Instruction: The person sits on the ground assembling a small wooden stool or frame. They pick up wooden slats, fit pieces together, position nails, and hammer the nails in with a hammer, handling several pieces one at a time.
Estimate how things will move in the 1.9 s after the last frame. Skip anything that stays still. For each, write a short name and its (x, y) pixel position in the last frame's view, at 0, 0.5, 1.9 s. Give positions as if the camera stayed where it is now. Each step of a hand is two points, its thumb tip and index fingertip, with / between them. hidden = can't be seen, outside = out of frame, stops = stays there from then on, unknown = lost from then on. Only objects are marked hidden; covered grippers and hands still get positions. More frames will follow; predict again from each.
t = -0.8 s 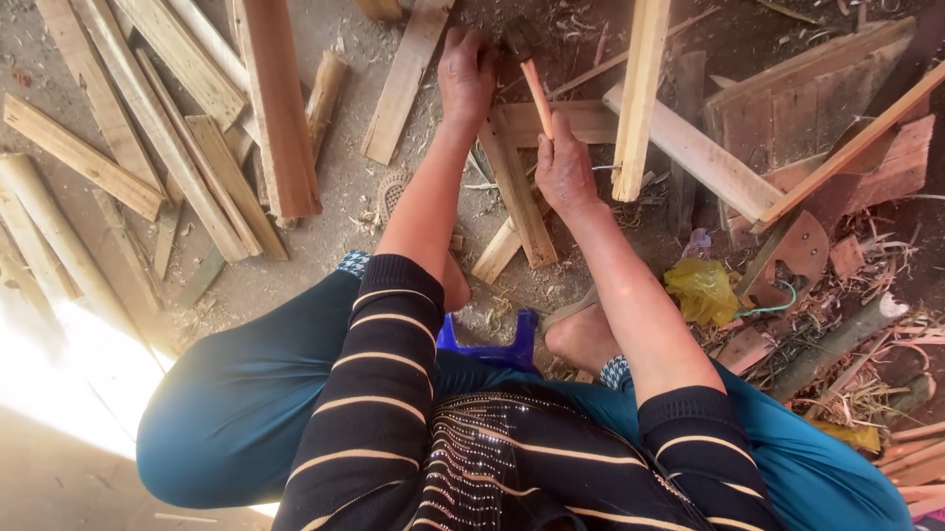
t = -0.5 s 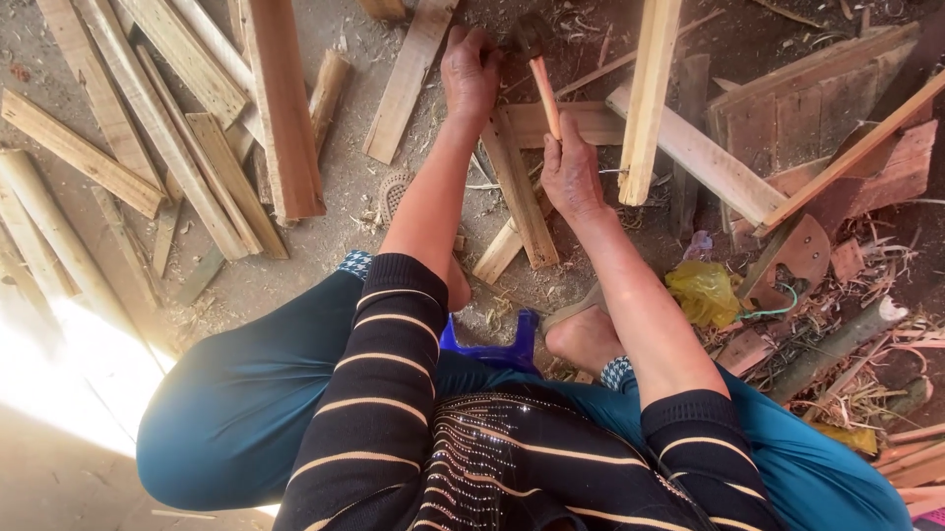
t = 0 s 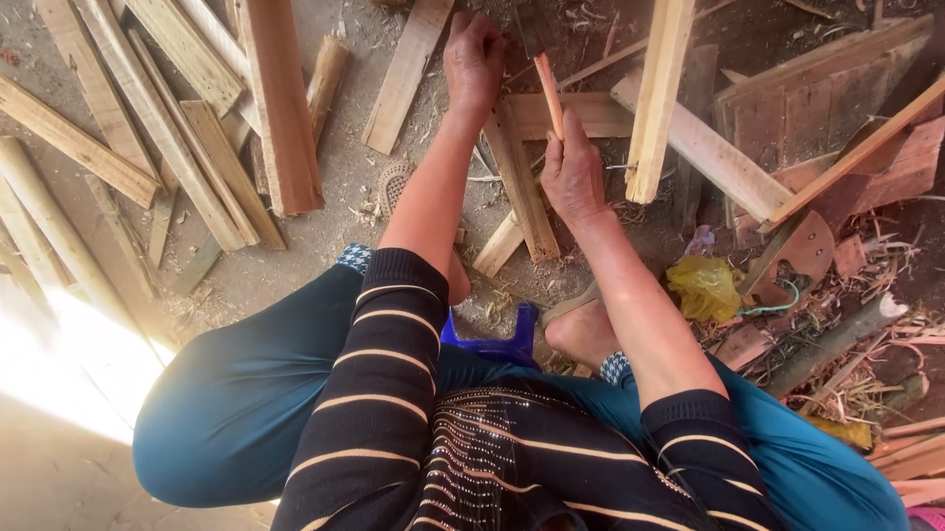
hammer with wooden handle: (543, 72) (536, 71) (578, 120)
left hand: (495, 42)/(494, 38) (497, 39)/(498, 30) (506, 26)/(494, 25)
right hand: (550, 130)/(553, 120) (553, 128)/(556, 117) (576, 209)/(578, 190)

